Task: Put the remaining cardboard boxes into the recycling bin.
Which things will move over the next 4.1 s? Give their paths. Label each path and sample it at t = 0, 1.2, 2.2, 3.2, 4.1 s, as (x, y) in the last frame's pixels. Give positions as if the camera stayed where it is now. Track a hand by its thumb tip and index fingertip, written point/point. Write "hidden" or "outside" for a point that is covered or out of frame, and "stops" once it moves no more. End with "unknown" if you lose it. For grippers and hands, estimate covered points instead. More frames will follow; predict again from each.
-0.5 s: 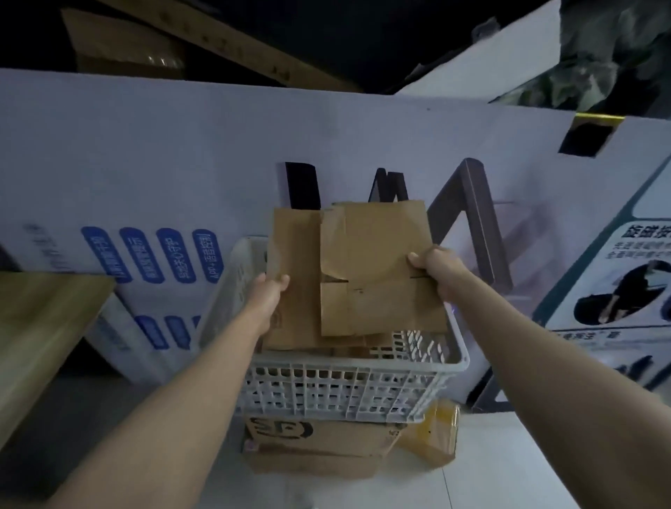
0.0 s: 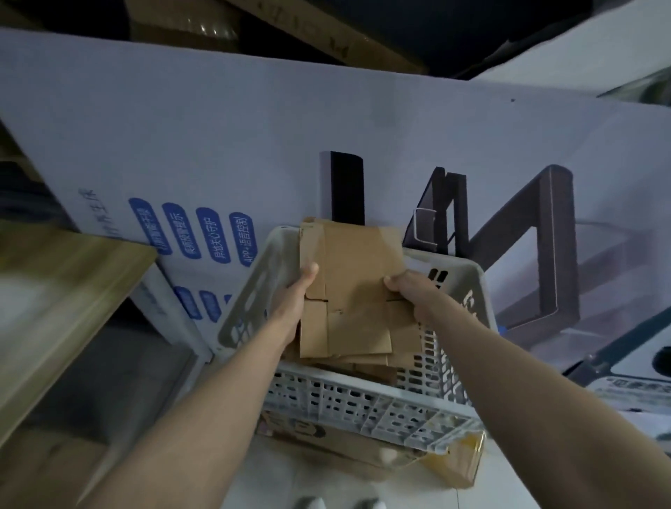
stack of flattened brown cardboard boxes: (354, 294) (344, 273) (350, 319) (342, 328) (343, 329)
left hand: (317, 262)/(310, 272) (325, 286)/(323, 294) (323, 298)/(309, 303) (317, 318)/(303, 312) (317, 319)/(301, 304)
right hand: (386, 284)/(385, 280) (374, 258)/(385, 261) (375, 307)/(382, 314) (369, 326)/(374, 329) (370, 324)/(385, 325)

